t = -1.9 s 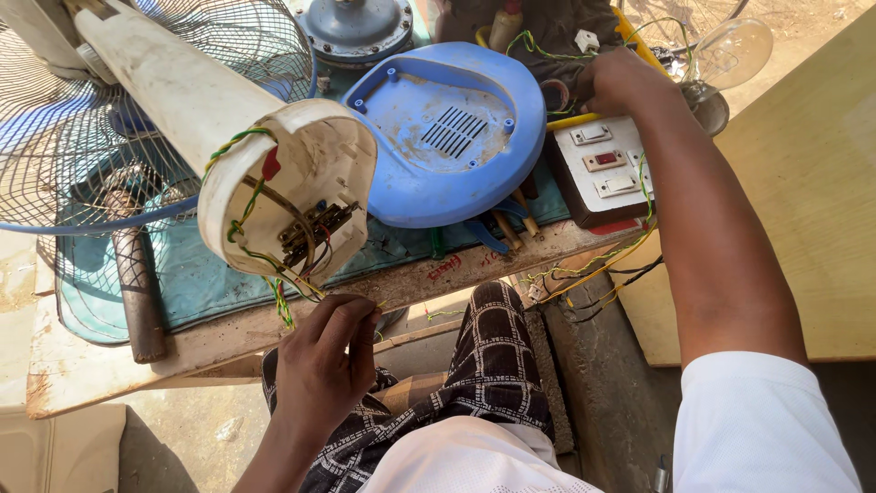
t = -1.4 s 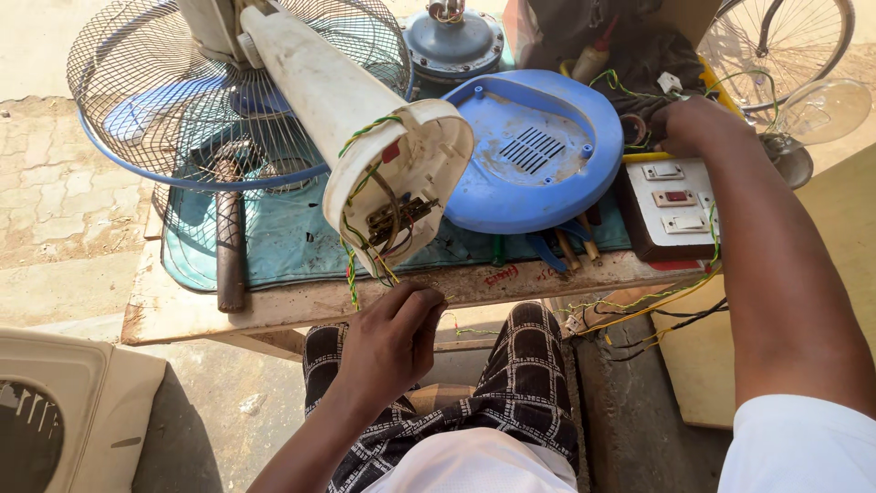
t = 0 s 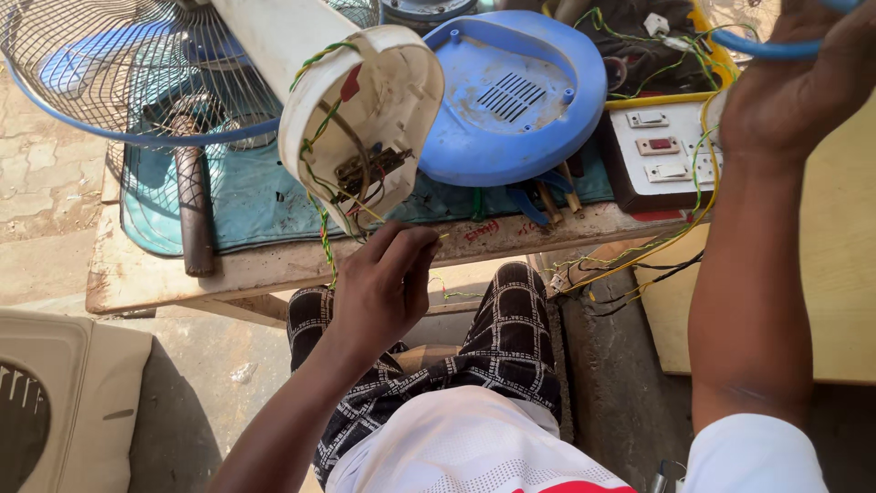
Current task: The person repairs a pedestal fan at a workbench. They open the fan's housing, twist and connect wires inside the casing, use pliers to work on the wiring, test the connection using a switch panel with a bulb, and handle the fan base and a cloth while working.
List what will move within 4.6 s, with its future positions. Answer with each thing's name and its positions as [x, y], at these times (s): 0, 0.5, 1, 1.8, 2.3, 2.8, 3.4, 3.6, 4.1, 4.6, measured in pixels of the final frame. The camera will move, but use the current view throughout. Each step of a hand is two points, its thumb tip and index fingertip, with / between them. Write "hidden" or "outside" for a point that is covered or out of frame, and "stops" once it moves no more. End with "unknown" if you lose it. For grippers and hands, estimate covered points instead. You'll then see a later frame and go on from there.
blue-handled cutting pliers: [773, 44] [494, 276] [480, 259] [473, 257] [473, 258] [599, 225] [597, 166] [598, 158] [586, 181] [586, 181]
thin yellow fan wire: [372, 215] [381, 210] [383, 208] [384, 210] [387, 209] [370, 210] [362, 219] [356, 223] [362, 231] hidden
left hand: [429, 249]/[433, 239] [439, 233]/[440, 219] [442, 234]/[446, 221] [433, 242]/[442, 221] [432, 243]/[442, 224] [422, 244]/[432, 228] [418, 250]/[417, 241] [414, 253]/[415, 241] [407, 269]/[399, 258] [389, 222]/[369, 194]
right hand: [835, 19]/[797, 26] [484, 292]/[477, 268] [474, 266]/[473, 244] [469, 266]/[469, 230] [465, 263]/[470, 263] [584, 250]/[582, 217] [582, 183]/[597, 171] [584, 183]/[586, 166] [580, 181]/[569, 153] [633, 177]/[655, 179]

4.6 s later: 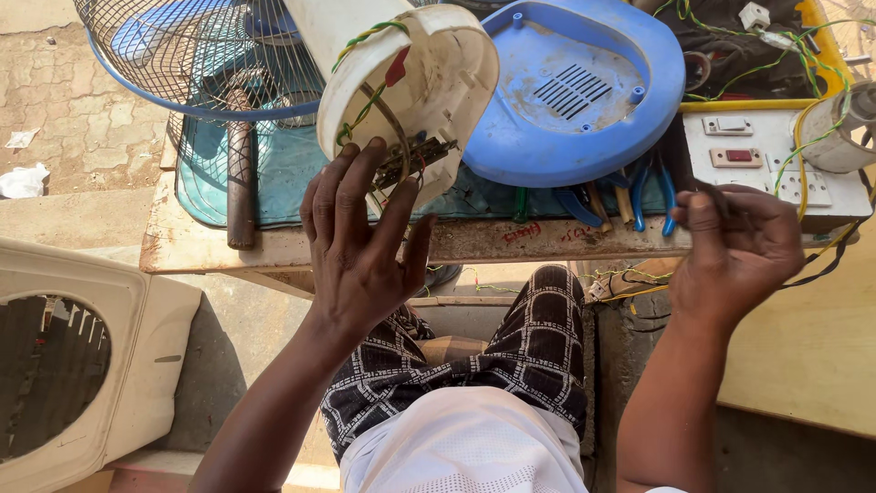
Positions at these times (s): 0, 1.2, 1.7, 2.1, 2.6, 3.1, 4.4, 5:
pedestal fan with white housing: [370, 58] [388, 76] [386, 76] [390, 78] [389, 77] [390, 77] [390, 81] [396, 82]
small dark scraping blade: [712, 194] [434, 147] stops
left hand: [425, 218]/[408, 188] [390, 198]/[375, 162] [387, 200]/[373, 163] [390, 199]/[376, 164] [389, 199]/[376, 162] [391, 198]/[376, 157] [394, 199]/[375, 155] [399, 199]/[377, 156]
right hand: [702, 192]/[728, 197] [446, 151]/[440, 145] [458, 146]/[446, 139] [455, 152]/[444, 146] [454, 159]/[446, 131] [450, 141]/[435, 133] [441, 145]/[428, 138] [441, 147]/[431, 140]

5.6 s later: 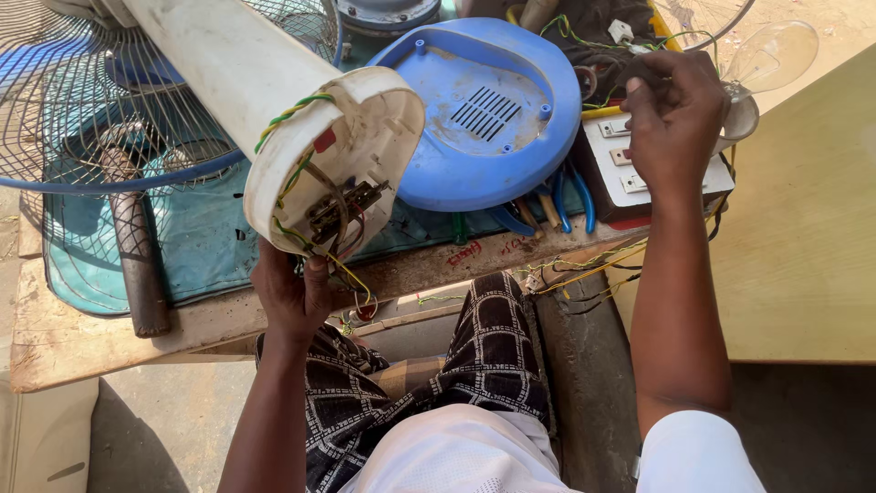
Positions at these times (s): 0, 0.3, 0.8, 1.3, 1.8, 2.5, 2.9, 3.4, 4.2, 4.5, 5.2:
blue-handled wire stripper: [512, 216] [512, 216] [512, 216] [512, 216] [512, 216] [512, 216] [512, 216] [517, 212] [495, 348] [473, 312] [446, 246]
thin yellow fan wire: [353, 279] [353, 279] [353, 279] [380, 221] [392, 213] [406, 204] [407, 216] [413, 201] [417, 207] [413, 211] [407, 213]
left hand: [317, 250]/[287, 210] [306, 254]/[286, 220] [298, 288]/[272, 283] [338, 269]/[332, 257] [370, 187]/[368, 173] [370, 217]/[379, 208] [382, 236]/[384, 227] [389, 222]/[389, 213] [396, 225]/[397, 219] [390, 229]/[388, 220] [388, 234]/[389, 228]
right hand: [634, 83]/[638, 66] [624, 88]/[624, 55] [422, 291]/[427, 271] [417, 216]/[418, 214] [400, 164]/[405, 155] [426, 212]/[424, 203] [561, 225]/[564, 213] [511, 231]/[511, 201] [513, 373]/[487, 356] [466, 328]/[459, 317] [433, 257]/[452, 255]

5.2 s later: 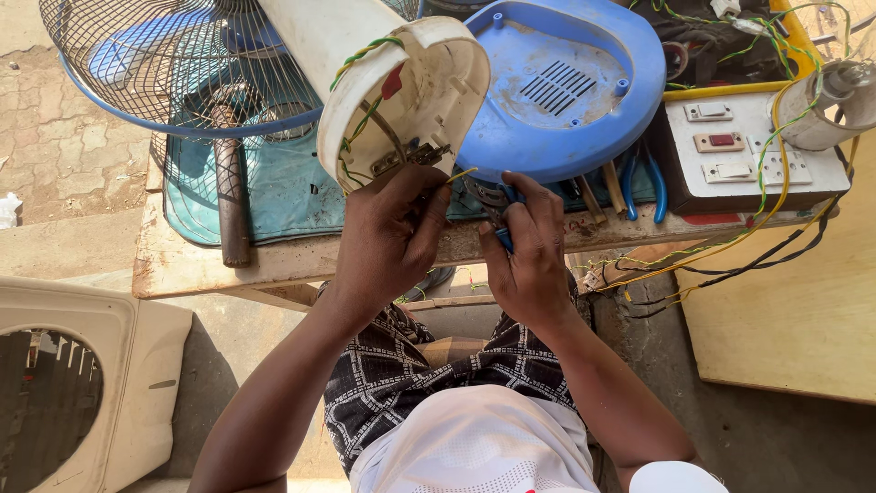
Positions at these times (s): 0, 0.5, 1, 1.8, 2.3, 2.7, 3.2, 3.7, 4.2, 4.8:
blue-handled wire stripper: [498, 212] [488, 204] [487, 201] [478, 212] [481, 220] [521, 226] [621, 188] [620, 180] stops
thin yellow fan wire: [463, 174] [464, 176] [461, 176] [443, 193] [443, 201] [451, 203] [461, 205] [457, 217] stops
left hand: [442, 191]/[444, 186] [444, 194]/[443, 188] [444, 196]/[446, 189] [464, 202]/[429, 206] [464, 214]/[431, 217] [438, 215]/[434, 196] [435, 225]/[447, 205] [434, 230]/[445, 209] [432, 235]/[443, 219] [425, 241]/[442, 223]
right hand: [485, 225]/[504, 226] [476, 217]/[496, 209] [479, 206]/[499, 195] [471, 212]/[488, 210] [471, 221]/[484, 213] [505, 238]/[521, 241] [608, 195]/[636, 188] [464, 231]/[476, 203] [472, 214]/[481, 227] [467, 212]/[469, 215]

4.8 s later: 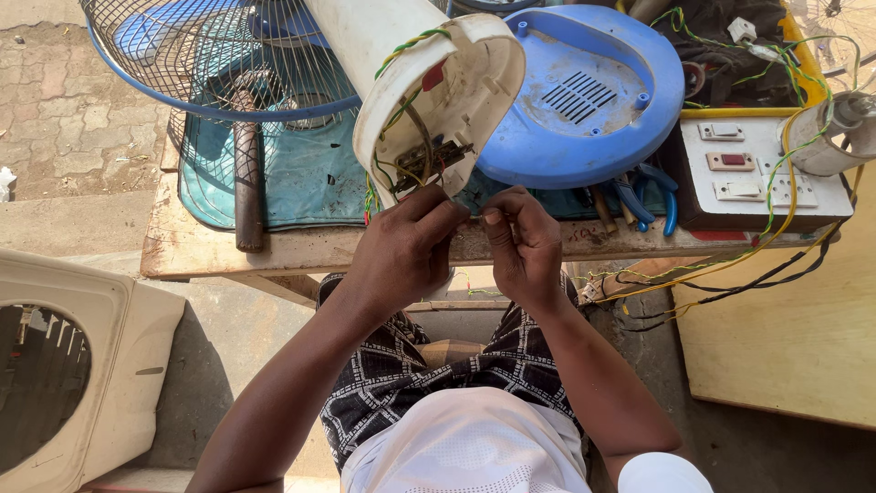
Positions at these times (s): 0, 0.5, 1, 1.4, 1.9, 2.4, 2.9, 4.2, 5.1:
thin yellow fan wire: [476, 216] [491, 214] [485, 217] [480, 217] [475, 216] [491, 213] [499, 215] [471, 212] [445, 190]
left hand: [443, 236]/[462, 219] [446, 232]/[465, 215] [449, 235]/[469, 217] [454, 235]/[470, 218] [444, 233]/[464, 217] [447, 228]/[466, 215] [453, 229]/[469, 216] [460, 221]/[468, 214] [445, 231]/[459, 189]
right hand: [488, 210]/[488, 214] [502, 208]/[502, 206] [502, 199]/[496, 218] [489, 211]/[489, 215] [489, 215]/[487, 211] [505, 207]/[497, 205] [524, 212]/[499, 207] [531, 202]/[544, 184] [474, 196]/[472, 186]

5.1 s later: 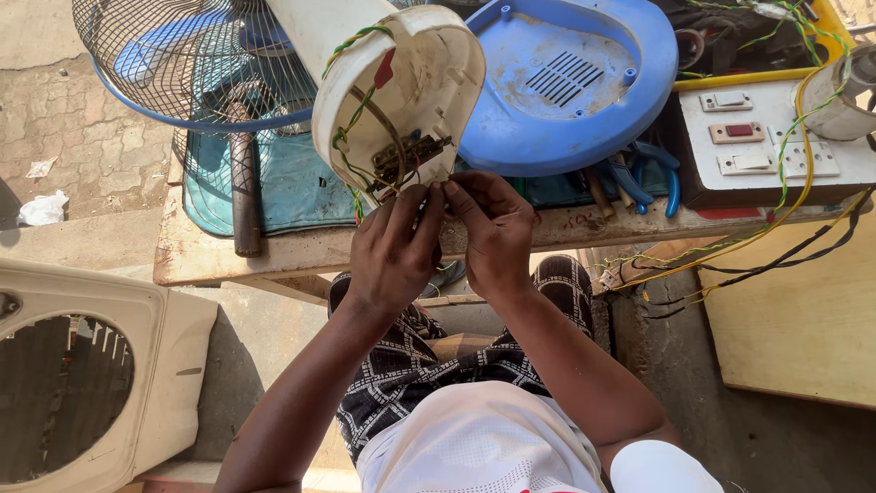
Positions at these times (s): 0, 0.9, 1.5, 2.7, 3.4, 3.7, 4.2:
blue plastic fan base: [565, 82] [565, 82] [565, 82] [565, 82] [555, 69] [562, 40] [539, 65]
thin yellow fan wire: [427, 185] [420, 175] [419, 147] [401, 205] hidden hidden hidden
dark cloth: [739, 41] [739, 41] [739, 41] [739, 41] [693, 6] [691, 32] [683, 18]
green-yellow cord with white plug: [766, 8] [766, 8] [766, 8] [766, 8] [766, 8] outside outside
left hand: [428, 226]/[436, 183] [416, 223]/[428, 180] [418, 199]/[414, 161] [399, 245]/[396, 243] [559, 170]/[573, 98] [545, 164]/[541, 76] [524, 184]/[485, 107]
right hand: [457, 189]/[455, 179] [439, 176]/[432, 165] [443, 151]/[434, 127] [540, 261]/[543, 249] [680, 83]/[676, 63] [719, 46]/[728, 36] [681, 68]/[683, 31]

